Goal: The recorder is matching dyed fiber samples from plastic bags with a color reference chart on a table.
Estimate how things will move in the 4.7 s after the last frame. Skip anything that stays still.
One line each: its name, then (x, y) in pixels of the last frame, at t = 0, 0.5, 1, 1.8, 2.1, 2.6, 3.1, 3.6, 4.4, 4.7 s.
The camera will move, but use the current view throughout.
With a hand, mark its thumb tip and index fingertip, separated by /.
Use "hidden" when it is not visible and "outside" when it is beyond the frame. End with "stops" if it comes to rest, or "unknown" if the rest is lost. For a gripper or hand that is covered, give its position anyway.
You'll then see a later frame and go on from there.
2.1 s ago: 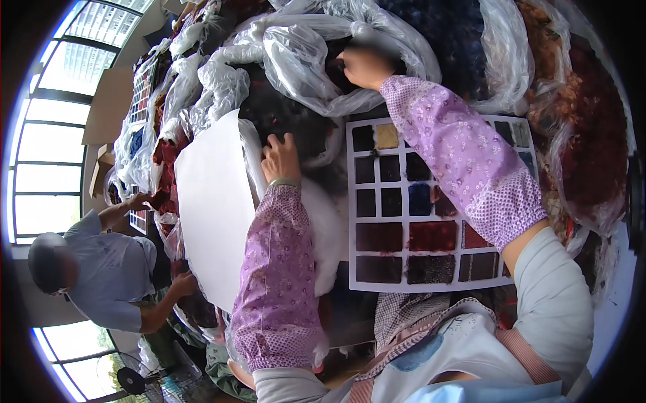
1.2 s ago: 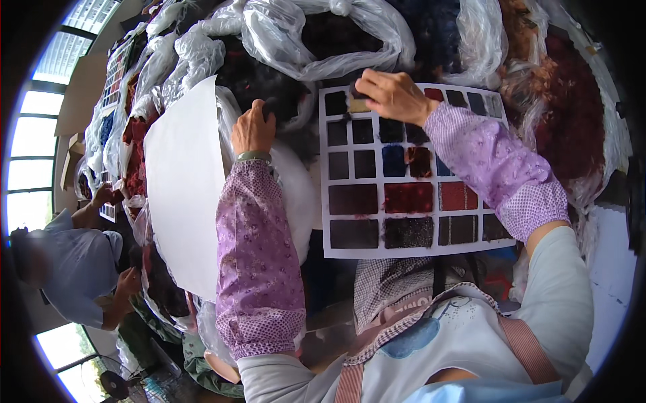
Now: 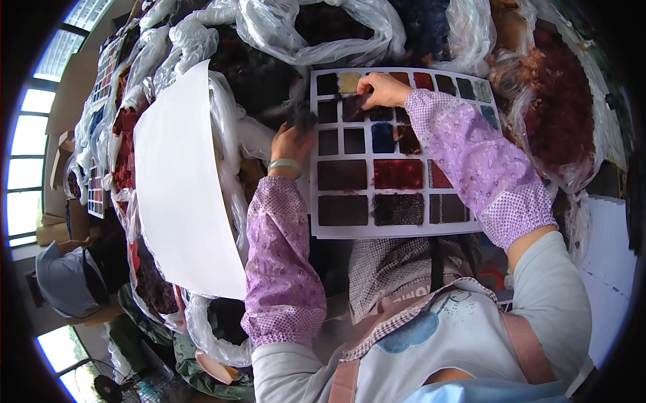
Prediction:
dark purple swatch: (352, 108) (351, 111) (368, 104) stops
charcoal swatch: (301, 119) (303, 122) (284, 118) (322, 114) hidden hidden hidden (323, 111) stops
blue swatch: hidden hidden hidden hidden hidden hidden hidden hidden (403, 14) (419, 33)
orange swatch: hidden hidden hidden hidden hidden hidden hidden hidden (494, 24) (444, 19)
left hand: (295, 126)/(292, 118) (299, 131)/(296, 116) (292, 129)/(279, 117) (322, 135)/(308, 104) (324, 132)/(326, 120) (351, 81)/(348, 78) outside/(398, 0) outside (413, 23)/(405, 10) (429, 35)/(421, 29)
right hand: (364, 109)/(362, 94) (357, 102)/(357, 97) (295, 114)/(292, 113) (330, 102)/(326, 101) (323, 109)/(320, 104) (524, 98)/(523, 85) (486, 34)/(487, 30) (505, 47)/(512, 37) (492, 30)/(493, 15) (444, 22)/(443, 8)

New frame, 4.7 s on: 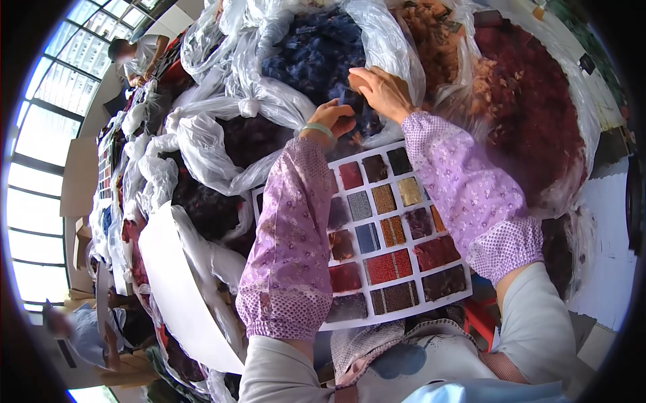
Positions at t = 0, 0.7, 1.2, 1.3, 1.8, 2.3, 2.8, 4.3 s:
color swatch chart: hidden (183, 308) (183, 308) (183, 308) (183, 308) (183, 308) (183, 308) (200, 305)
blue swatch: (341, 107) (344, 108) (316, 104) (302, 98) (273, 260) (276, 246) (275, 247) hidden
orange swatch: (357, 83) (347, 97) (352, 106) (371, 107) (297, 243) (297, 247) (296, 251) hidden
left hand: (350, 108)/(344, 100) (335, 105)/(338, 98) (323, 101)/(309, 81) (311, 101)/(310, 84) (272, 258)/(271, 255) (286, 262)/(283, 249) (285, 261)/(283, 255) (255, 355)/(248, 355)
right hand: (359, 86)/(353, 70) (360, 103)/(338, 87) (351, 109)/(353, 105) (371, 102)/(364, 97) (289, 232)/(286, 225) (297, 240)/(297, 235) (289, 247)/(293, 239) (258, 283)/(251, 265)

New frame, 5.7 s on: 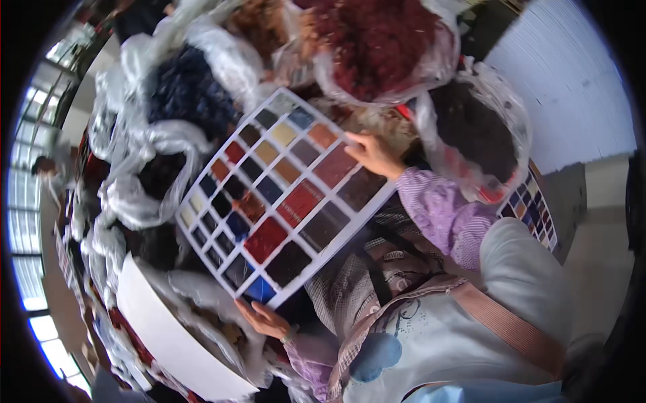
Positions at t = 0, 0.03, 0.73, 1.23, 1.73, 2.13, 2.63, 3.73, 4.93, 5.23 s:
large gray-brown swatch: hidden hidden hidden hidden hidden (482, 136) (491, 129) (483, 123) (401, 35) (422, 46)
left hand: (254, 305)/(236, 301) (251, 307)/(236, 303) (308, 107)/(311, 94) (392, 90)/(394, 82) (347, 95)/(360, 81) (337, 93)/(349, 82) (343, 71)/(349, 68) (356, 77)/(360, 77) (345, 45)/(346, 42) (372, 66)/(367, 64)
right hand: (347, 149)/(348, 134) (346, 151)/(346, 136) (464, 102)/(469, 99) (493, 111)/(493, 102) (491, 132)/(491, 130) (487, 139)/(487, 129) (495, 130)/(501, 124) (490, 123)/(494, 117) (411, 40)/(413, 33) (433, 51)/(437, 43)

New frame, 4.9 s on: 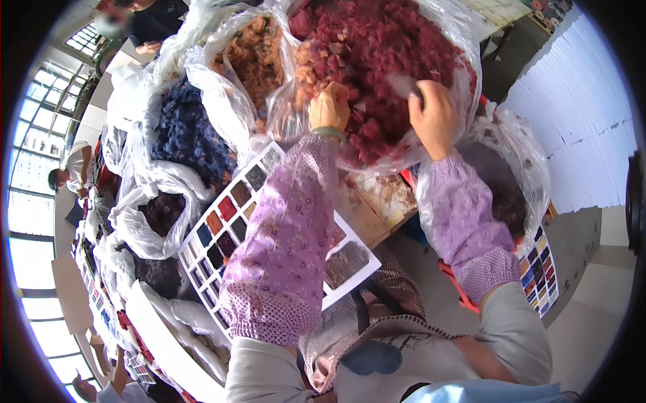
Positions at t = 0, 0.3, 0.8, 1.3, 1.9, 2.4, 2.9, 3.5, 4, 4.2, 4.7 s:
large gray-brown swatch: (404, 87) (430, 98) (413, 95) (410, 91) (398, 116) (373, 109) (285, 263) (241, 339) (248, 336) stops
large maroon swatch: hidden hidden hidden hidden hidden (336, 109) (197, 293) (231, 310) stops
left hand: (341, 93)/(343, 89) (375, 112)/(370, 108) (375, 86)/(370, 78) (347, 83)/(349, 81) (320, 145)/(317, 133) (328, 100)/(315, 90) (185, 290)/(183, 282) (237, 310)/(229, 298) (263, 339)/(239, 324) (271, 338)/(247, 324) (263, 334)/(241, 318)
right hand: (416, 93)/(418, 85) (444, 104)/(448, 95) (426, 102)/(431, 97) (426, 95)/(429, 85) (417, 117)/(420, 106) (389, 103)/(394, 96) (305, 241)/(292, 225) (247, 326)/(248, 319) (264, 336)/(255, 324) (260, 327)/(251, 321) (245, 227)/(243, 222)

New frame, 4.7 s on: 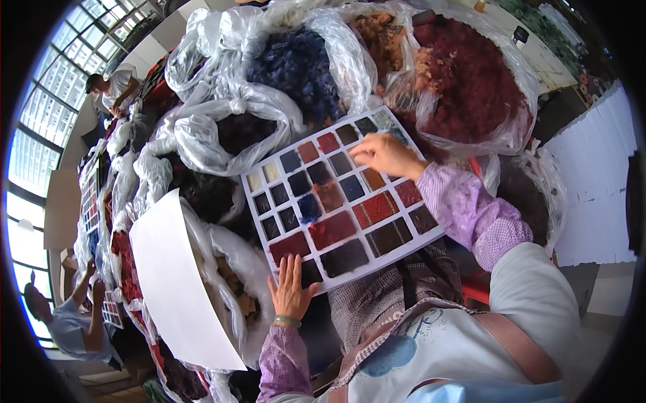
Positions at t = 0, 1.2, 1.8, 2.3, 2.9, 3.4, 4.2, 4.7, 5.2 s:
blue swatch: hidden (277, 49) (275, 158) (254, 219) (261, 225) (274, 227) (271, 232) stops
orange swatch: hidden hidden hidden (398, 59) (357, 81) (289, 217) stops
dark purple swatch: hidden hidden hidden hidden hidden hidden hidden (235, 125) (251, 125)
left hand: (316, 283)/(299, 259) (280, 54)/(274, 49) (267, 157)/(274, 151) (254, 219)/(249, 210) (256, 224)/(253, 218) (279, 227)/(272, 214) (273, 234)/(277, 226) (196, 180)/(197, 176) (194, 167)/(197, 162)
right hand: (358, 158)/(354, 155) (389, 52)/(393, 34) (398, 63)/(387, 53) (403, 61)/(402, 53) (362, 75)/(360, 71) (280, 205)/(281, 202) (278, 166)/(280, 166) (262, 121)/(260, 115) (286, 113)/(276, 107)

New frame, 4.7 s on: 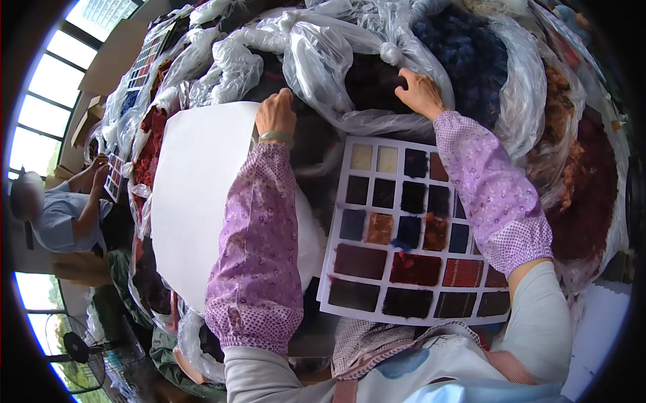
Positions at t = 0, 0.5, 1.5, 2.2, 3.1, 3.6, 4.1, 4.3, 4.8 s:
dark purple swatch: (398, 84) (427, 104) (425, 161) (375, 219) (346, 272) stops
charcoal swatch: hidden hidden hidden (333, 185) (358, 189) stops
left hand: (285, 103)/(289, 99) (296, 89)/(302, 86) (296, 132)/(312, 120) (320, 174)/(319, 166) (283, 269)/(276, 257) (250, 332)/(250, 329) (252, 331)/(243, 324) (251, 334)/(242, 329) (253, 332)/(249, 329)
right hand: (400, 86)/(401, 76) (438, 102)/(430, 86) (436, 128)/(428, 113) (387, 188)/(389, 183) (360, 175)/(355, 166) (363, 179)/(362, 175) (278, 213)/(280, 212) (277, 216)/(277, 213) (301, 217)/(292, 217)

